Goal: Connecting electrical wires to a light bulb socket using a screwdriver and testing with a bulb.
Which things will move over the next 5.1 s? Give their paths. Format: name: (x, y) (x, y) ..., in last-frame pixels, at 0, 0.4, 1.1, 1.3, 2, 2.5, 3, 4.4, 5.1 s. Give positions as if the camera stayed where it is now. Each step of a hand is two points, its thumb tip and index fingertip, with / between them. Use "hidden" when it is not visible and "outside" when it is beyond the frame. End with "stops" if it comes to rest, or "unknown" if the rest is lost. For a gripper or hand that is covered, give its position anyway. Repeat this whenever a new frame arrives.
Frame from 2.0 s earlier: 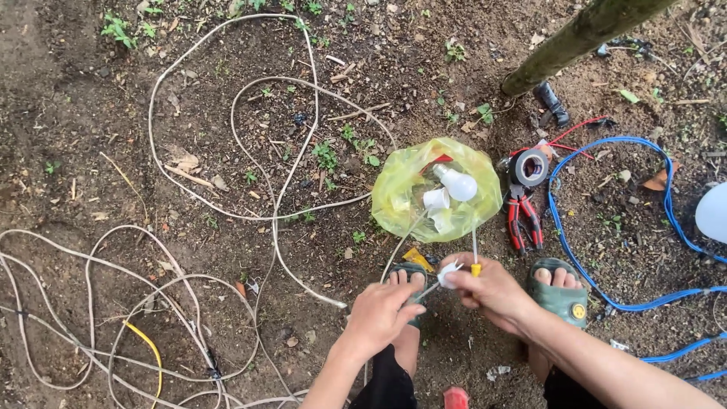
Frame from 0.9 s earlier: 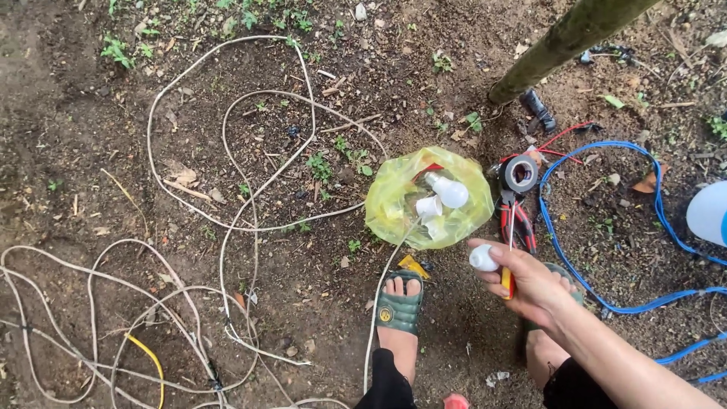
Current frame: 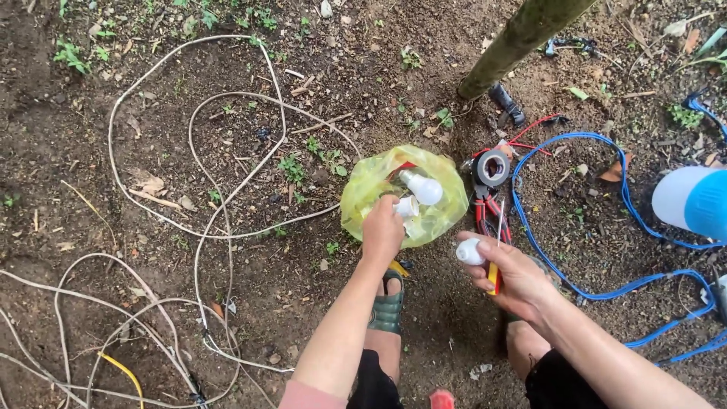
yellow-handled screwdriver: (495, 261) (499, 258) (499, 260) (496, 263) (491, 260) (498, 264) (471, 282) (497, 273) (506, 263)
white socket cap: (471, 251) (475, 250) (477, 254) (470, 259) (458, 268) (466, 270) (456, 281) (451, 283) hidden
off-white wire with split end: hidden hidden (439, 262) (445, 269) (433, 279) (445, 279) (435, 281) (462, 279) (450, 268)
left hand: (395, 213)/(396, 201) (403, 214)/(397, 197) (440, 267)/(445, 262) (441, 274)/(447, 274) (444, 286)/(441, 250) (439, 282)/(451, 253) (432, 288)/(449, 254) (455, 295)/(452, 283) (453, 275)/(459, 278)
right hand: (479, 244)/(460, 237) (484, 242)/(465, 233) (486, 244)/(466, 236) (480, 250)/(462, 241) (457, 282)/(458, 243) (463, 291)/(469, 254) (461, 291)/(456, 269) (474, 282)/(470, 276) (482, 264)/(474, 263)

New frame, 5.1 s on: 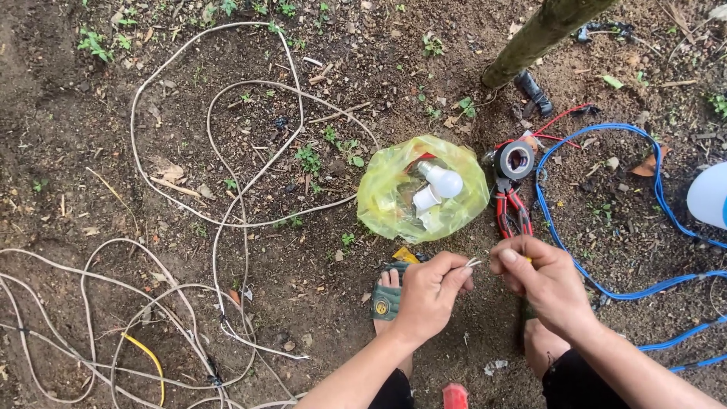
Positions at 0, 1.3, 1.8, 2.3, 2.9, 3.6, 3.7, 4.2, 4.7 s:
yellow-handled screwdriver: (526, 260) (511, 263) (546, 249) (511, 267) (508, 266) (512, 269) (512, 268) (510, 268) (522, 260)
white socket cap: hidden (373, 332) (338, 292) stops
off-white wire with split end: (468, 265) (477, 287) (468, 286) (476, 296) stops
left hand: (469, 270)/(476, 274) (475, 288)/(479, 292) (467, 285)/(473, 290) (473, 295)/(477, 299) (469, 290)/(472, 294) (476, 298)/(477, 303) stops
right hand: (500, 259)/(491, 258) (485, 275)/(484, 282) (510, 255)/(503, 249) (483, 283)/(477, 281) (482, 278)/(484, 281) (483, 284)/(483, 287) (482, 282)/(486, 286) (483, 280)/(489, 285) (492, 279)/(482, 253)

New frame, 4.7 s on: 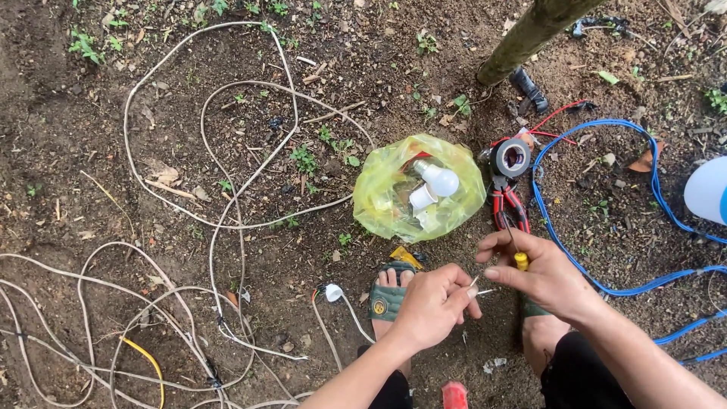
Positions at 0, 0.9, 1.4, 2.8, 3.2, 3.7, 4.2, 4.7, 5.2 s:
yellow-handled screwdriver: (519, 257) (467, 292) (477, 290) (498, 285) (489, 290) (487, 293) (484, 294) (479, 295) (474, 293)
white bulb socket body: (423, 198) (423, 198) (427, 195) (424, 269) stops
off-white wire with split end: (474, 292) (448, 263) (454, 262) (465, 277) (458, 281) (456, 283) (455, 284) (448, 285) (448, 285)
left hand: (472, 293)/(473, 297) (448, 254)/(450, 256) (421, 203)/(422, 172) (437, 288)/(424, 253) (442, 285)/(426, 253) (433, 281)/(425, 253) stops
right hand: (489, 276)/(479, 250) (452, 261)/(443, 272) (456, 262)/(449, 266) (468, 285)/(458, 278) (463, 289)/(454, 284) (462, 292)/(456, 288) stops

